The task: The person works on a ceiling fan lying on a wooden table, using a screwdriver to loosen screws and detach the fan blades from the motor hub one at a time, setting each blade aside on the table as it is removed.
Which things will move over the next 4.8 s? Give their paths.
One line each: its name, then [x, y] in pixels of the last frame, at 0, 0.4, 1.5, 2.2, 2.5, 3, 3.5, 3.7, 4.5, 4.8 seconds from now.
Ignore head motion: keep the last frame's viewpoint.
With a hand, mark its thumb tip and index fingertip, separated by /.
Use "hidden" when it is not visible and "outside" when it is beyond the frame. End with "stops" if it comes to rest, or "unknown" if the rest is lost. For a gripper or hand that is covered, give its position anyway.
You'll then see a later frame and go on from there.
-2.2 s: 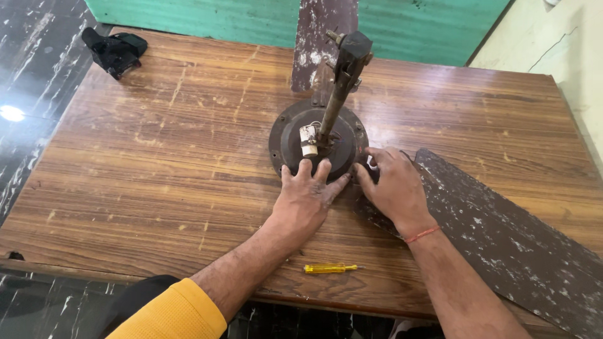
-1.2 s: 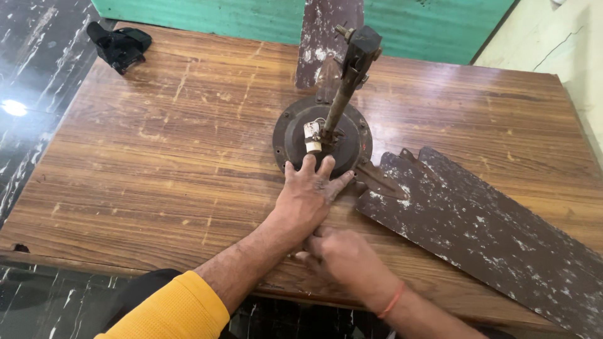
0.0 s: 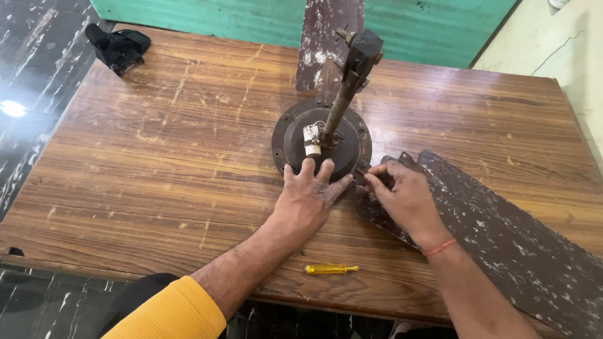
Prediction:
left hand: [324, 203]/[348, 176] [327, 206]/[349, 175] [326, 202]/[347, 174] [324, 202]/[343, 172] [323, 198]/[338, 172] stops
right hand: [366, 179]/[365, 176] [363, 182]/[359, 170] [356, 181]/[354, 169] [352, 177]/[363, 176] [353, 184]/[364, 167] [358, 178]/[364, 171] [356, 182]/[361, 167] [355, 179]/[363, 174] [357, 179]/[359, 169] [357, 179]/[359, 170]

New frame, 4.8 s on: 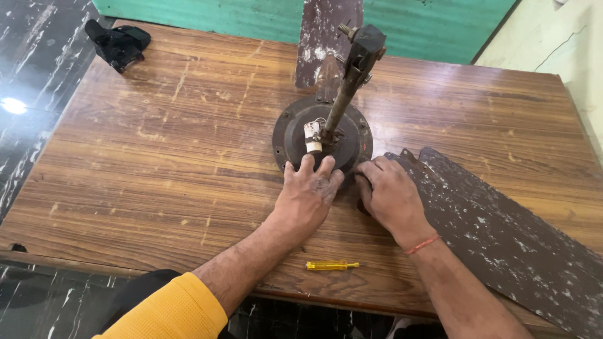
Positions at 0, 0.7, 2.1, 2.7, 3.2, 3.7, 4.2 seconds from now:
yellow screwdriver: [331, 266] [331, 266] [355, 220] [387, 161] [380, 164] [377, 167] [376, 167]
left hand: [326, 194]/[337, 169] [328, 194]/[327, 190] [329, 197]/[321, 194] [335, 198]/[329, 192] stops
right hand: [357, 178]/[359, 169] [357, 177]/[360, 172] [363, 239]/[348, 213] [386, 164]/[395, 140] [380, 167]/[388, 143] [377, 168]/[380, 150] [374, 169]/[379, 152]

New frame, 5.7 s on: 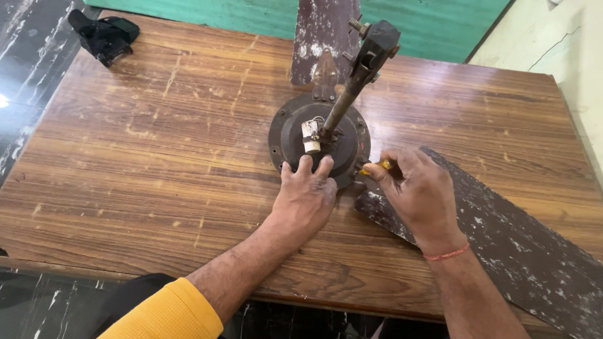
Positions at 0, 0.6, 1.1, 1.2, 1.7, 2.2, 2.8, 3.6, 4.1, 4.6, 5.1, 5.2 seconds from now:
yellow screwdriver: [377, 168] [375, 174] [377, 176] [375, 176] [386, 154] [385, 159] [385, 162] stops
right hand: [369, 169]/[382, 158] [375, 175]/[385, 169] [376, 176]/[387, 174] [376, 173]/[391, 170] [390, 160]/[396, 149] [390, 161]/[393, 154] [388, 162]/[395, 153] [389, 159]/[400, 157] [390, 164]/[399, 152] [385, 160]/[392, 148] [384, 163]/[396, 159] [384, 162]/[398, 160]

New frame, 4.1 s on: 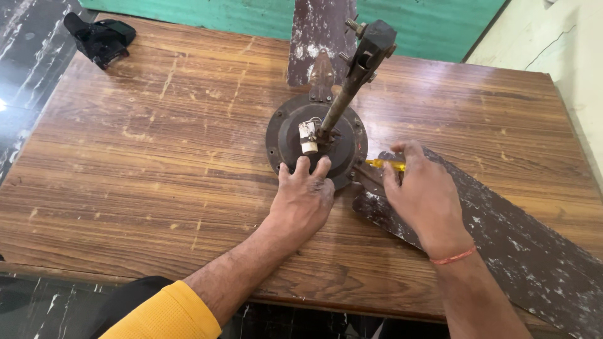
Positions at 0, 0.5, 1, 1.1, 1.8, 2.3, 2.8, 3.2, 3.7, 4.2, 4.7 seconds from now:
right hand: [388, 164]/[397, 152] [383, 160]/[390, 148] [382, 163]/[394, 159] [381, 163]/[396, 160] [383, 166]/[391, 154] [384, 160]/[389, 155] [385, 160]/[388, 157] [382, 162]/[387, 159] [385, 161]/[396, 161] [378, 162]/[389, 154] [379, 164]/[390, 159]

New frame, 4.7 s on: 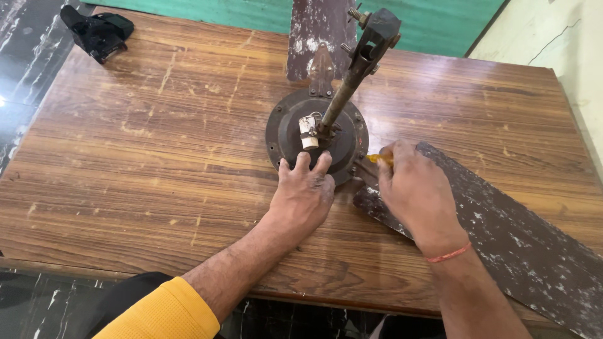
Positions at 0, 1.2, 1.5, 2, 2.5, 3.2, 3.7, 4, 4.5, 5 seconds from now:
right hand: [380, 159]/[391, 154] [384, 158]/[396, 158] [384, 163]/[392, 154] [384, 161]/[393, 155] [383, 162]/[392, 155] [382, 162]/[392, 153] [380, 162]/[387, 155] [379, 155]/[391, 159] [376, 166]/[382, 158] [381, 172]/[379, 162]

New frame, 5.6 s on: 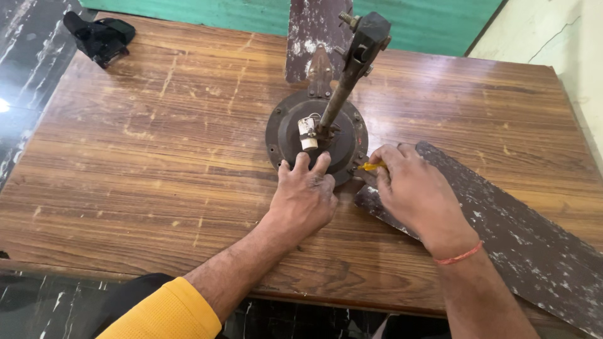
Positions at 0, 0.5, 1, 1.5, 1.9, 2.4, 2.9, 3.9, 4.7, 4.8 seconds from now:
right hand: [381, 171]/[378, 161] [379, 168]/[385, 161] [378, 170]/[385, 159] [378, 165]/[392, 164] [377, 164]/[389, 161] [377, 171]/[385, 158] [377, 167]/[387, 166] [377, 172]/[382, 161] [368, 167]/[382, 167] [369, 166]/[385, 169]

